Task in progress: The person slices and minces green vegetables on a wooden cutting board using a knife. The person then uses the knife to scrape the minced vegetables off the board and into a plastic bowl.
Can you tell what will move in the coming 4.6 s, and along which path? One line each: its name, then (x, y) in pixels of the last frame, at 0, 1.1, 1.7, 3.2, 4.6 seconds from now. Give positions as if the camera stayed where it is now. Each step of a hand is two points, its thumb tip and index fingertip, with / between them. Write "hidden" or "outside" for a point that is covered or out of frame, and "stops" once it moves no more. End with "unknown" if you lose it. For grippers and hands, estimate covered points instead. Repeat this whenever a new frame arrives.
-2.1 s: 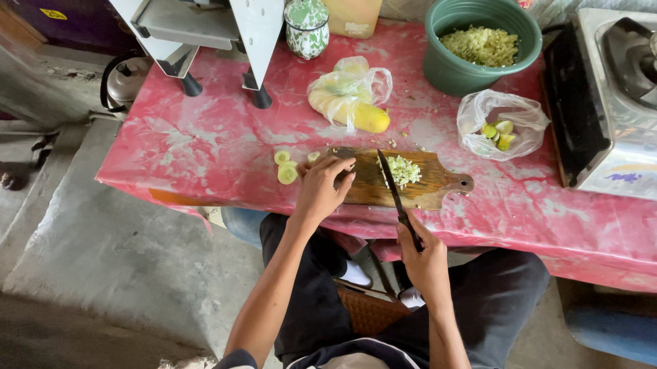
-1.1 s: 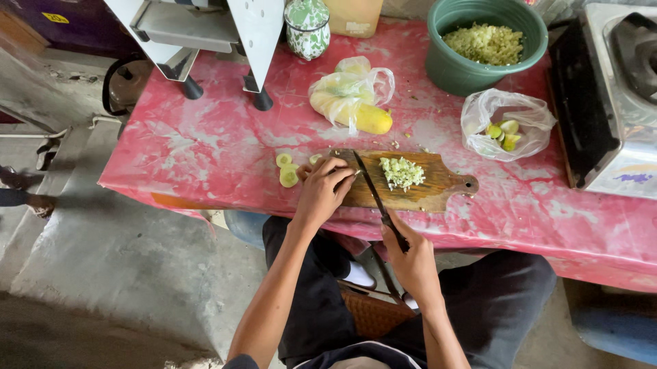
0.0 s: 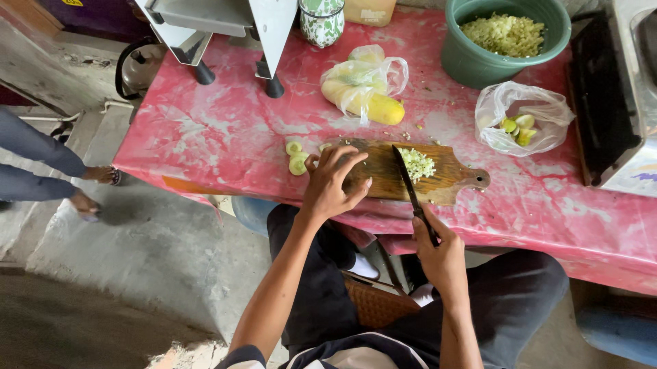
black kitchen knife: (414, 197) (414, 193) (420, 199) (501, 4) (509, 156)
wooden cutting board: (408, 172) (408, 172) (404, 170) (461, 11) (410, 171)
pile of minced cucumber: (416, 164) (424, 157) (418, 152) outside (498, 24)
left hand: (369, 183)/(364, 156) (367, 199)/(372, 161) (368, 198)/(383, 142) (429, 23)/outside (370, 195)/(360, 133)
right hand: (415, 222)/(421, 207) (419, 223)/(421, 205) (425, 230)/(429, 211) (510, 28)/(512, 36) (508, 187)/(510, 184)

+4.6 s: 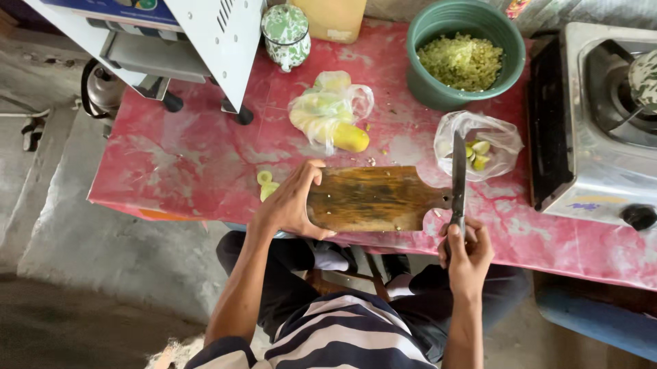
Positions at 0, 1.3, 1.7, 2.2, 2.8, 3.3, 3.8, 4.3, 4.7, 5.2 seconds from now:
black kitchen knife: (458, 195) (379, 214) (384, 216) (376, 227) (367, 215) (369, 223) (368, 216) (362, 208) (367, 221) (367, 209)
round cucumber slice: hidden (299, 169) (359, 205) stops
left hand: (330, 232)/(321, 174) (299, 176)/(297, 172) (354, 214)/(355, 203) (355, 209)/(355, 201) (353, 208)/(353, 200) (351, 207)/(350, 201) stops
right hand: (454, 225)/(457, 220) (381, 242)/(386, 230) (383, 245)/(390, 234) (375, 255)/(385, 235) (369, 244)/(376, 224) (370, 251)/(377, 232) (367, 243)/(376, 223) (363, 236)/(369, 216) (366, 251)/(375, 231) (367, 236)/(375, 217)

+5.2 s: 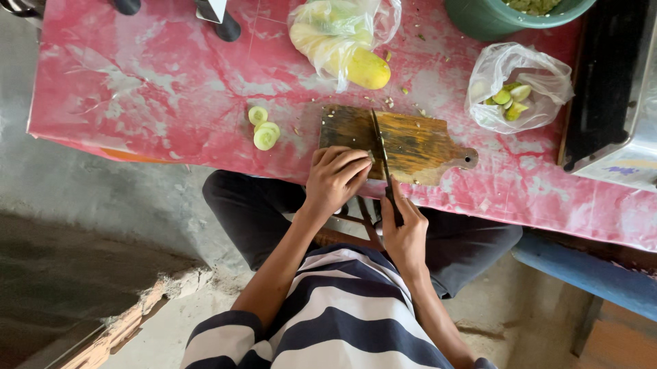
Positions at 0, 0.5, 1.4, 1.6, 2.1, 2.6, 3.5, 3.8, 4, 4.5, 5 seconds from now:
black kitchen knife: (386, 168) (377, 175) (378, 177) (375, 175) (391, 174) (395, 184) (408, 195) (397, 175) (395, 167) (399, 177) (385, 181)
round cucumber slice: (373, 157) (371, 157) (374, 155) (375, 154) (388, 153) (385, 153) (386, 153) (389, 155) (388, 155) (392, 156) (396, 156)
left hand: (368, 165)/(368, 161) (365, 166)/(365, 161) (364, 166)/(364, 160) (363, 166)/(363, 160) (369, 167)/(372, 149) (389, 180)/(390, 170) (365, 165)/(372, 149) (368, 168)/(379, 154) (374, 160)/(376, 152) (373, 161)/(371, 149) (354, 158)/(354, 141)
right hand: (385, 200)/(394, 178) (378, 204)/(386, 182) (378, 209)/(388, 186) (377, 207)/(384, 184) (389, 204)/(399, 181) (396, 212)/(412, 188) (409, 231)/(419, 207) (397, 209)/(407, 188) (394, 205)/(403, 184) (395, 210)/(404, 191) (388, 213)/(393, 194)

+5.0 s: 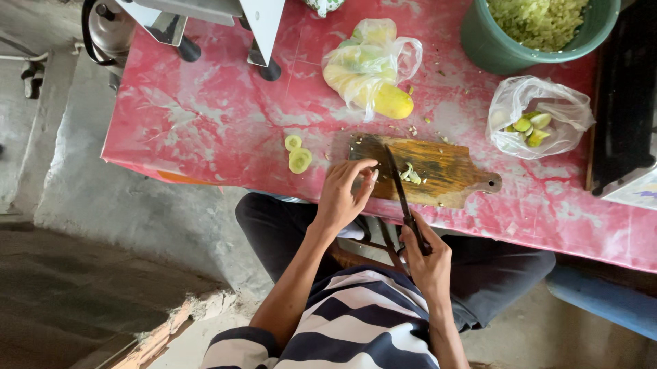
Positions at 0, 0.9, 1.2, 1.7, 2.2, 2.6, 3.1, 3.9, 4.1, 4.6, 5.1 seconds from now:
black kitchen knife: (402, 200) (410, 197) (419, 196) (415, 198) (409, 201) (410, 192) (402, 195) (405, 195) (406, 200) (400, 205) (406, 206)
round cucumber slice: (299, 162) (298, 157) (381, 168) (389, 168) (390, 167) (390, 168) (389, 167) (391, 170) (388, 176) stops
left hand: (373, 177)/(373, 162) (309, 163)/(294, 149) (385, 175)/(379, 156) (392, 178)/(389, 161) (391, 178)/(387, 162) (389, 177)/(389, 165) (388, 177)/(387, 167) (390, 175)/(385, 163) (386, 180)/(383, 169) stops
right hand: (405, 229)/(411, 212) (413, 225)/(417, 206) (422, 223)/(424, 205) (417, 229)/(422, 207) (410, 233)/(416, 211) (408, 222)/(417, 200) (400, 227)/(405, 209) (403, 225)/(409, 205) (404, 230)/(412, 209) (400, 235)/(408, 213) (404, 234)/(415, 213)

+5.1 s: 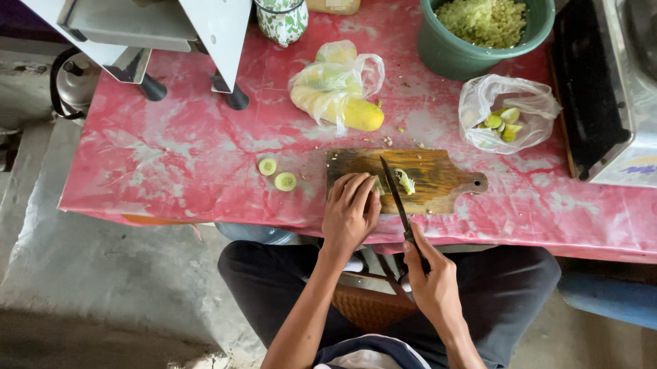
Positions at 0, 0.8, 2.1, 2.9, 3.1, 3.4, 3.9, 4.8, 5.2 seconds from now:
black kitchen knife: (402, 215) (390, 208) (385, 205) (385, 213) (381, 215) (397, 208) (381, 213) (400, 216) (393, 219)
round cucumber slice: (377, 184) (387, 182) (384, 182) (383, 181) (383, 183) (397, 181) stops
round cucumber slice: (285, 181) (285, 181) (285, 181) (285, 181) (285, 181) (285, 181) (292, 181) (362, 187) (359, 185)
left hand: (375, 191)/(373, 179) (371, 191)/(368, 181) (366, 190)/(364, 181) (367, 193)/(364, 187) (362, 192)/(360, 185) (329, 194)/(325, 178) (295, 192)/(287, 176) (364, 198)/(364, 181) (358, 181)/(356, 169)
right hand: (406, 246)/(414, 221) (395, 236)/(399, 212) (392, 236)/(397, 214) (390, 244)/(396, 220) (387, 245)/(393, 223) (399, 237)/(405, 214) (386, 246)/(389, 222) (402, 246)/(407, 223) (396, 249)/(401, 226)

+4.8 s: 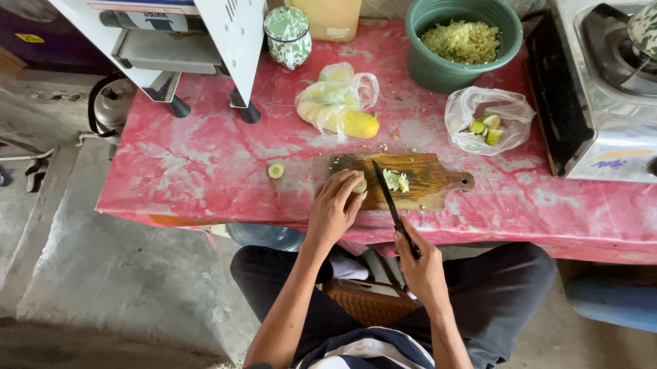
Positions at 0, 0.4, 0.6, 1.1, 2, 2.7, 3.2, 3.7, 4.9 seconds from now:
black kitchen knife: (394, 210) (388, 213) (389, 215) (390, 212) (378, 197) (379, 197) (376, 199) (375, 198) (368, 195)
thin cucumber sliver: hidden (353, 176) (344, 173) (343, 167) stops
left hand: (362, 193)/(361, 178) (356, 180)/(354, 170) (344, 179)/(343, 172) (364, 194)/(361, 185) (363, 194)/(362, 187) (363, 195)/(363, 186) (362, 194)/(361, 183) (362, 194)/(361, 182) (359, 193)/(357, 187)
right hand: (396, 236)/(401, 218) (391, 238)/(396, 220) (390, 238)/(395, 219) (394, 240)/(399, 221) (381, 220)/(386, 202) (381, 219)/(387, 200) (380, 222)/(384, 204) (376, 223)/(382, 204) (371, 221)/(377, 202)

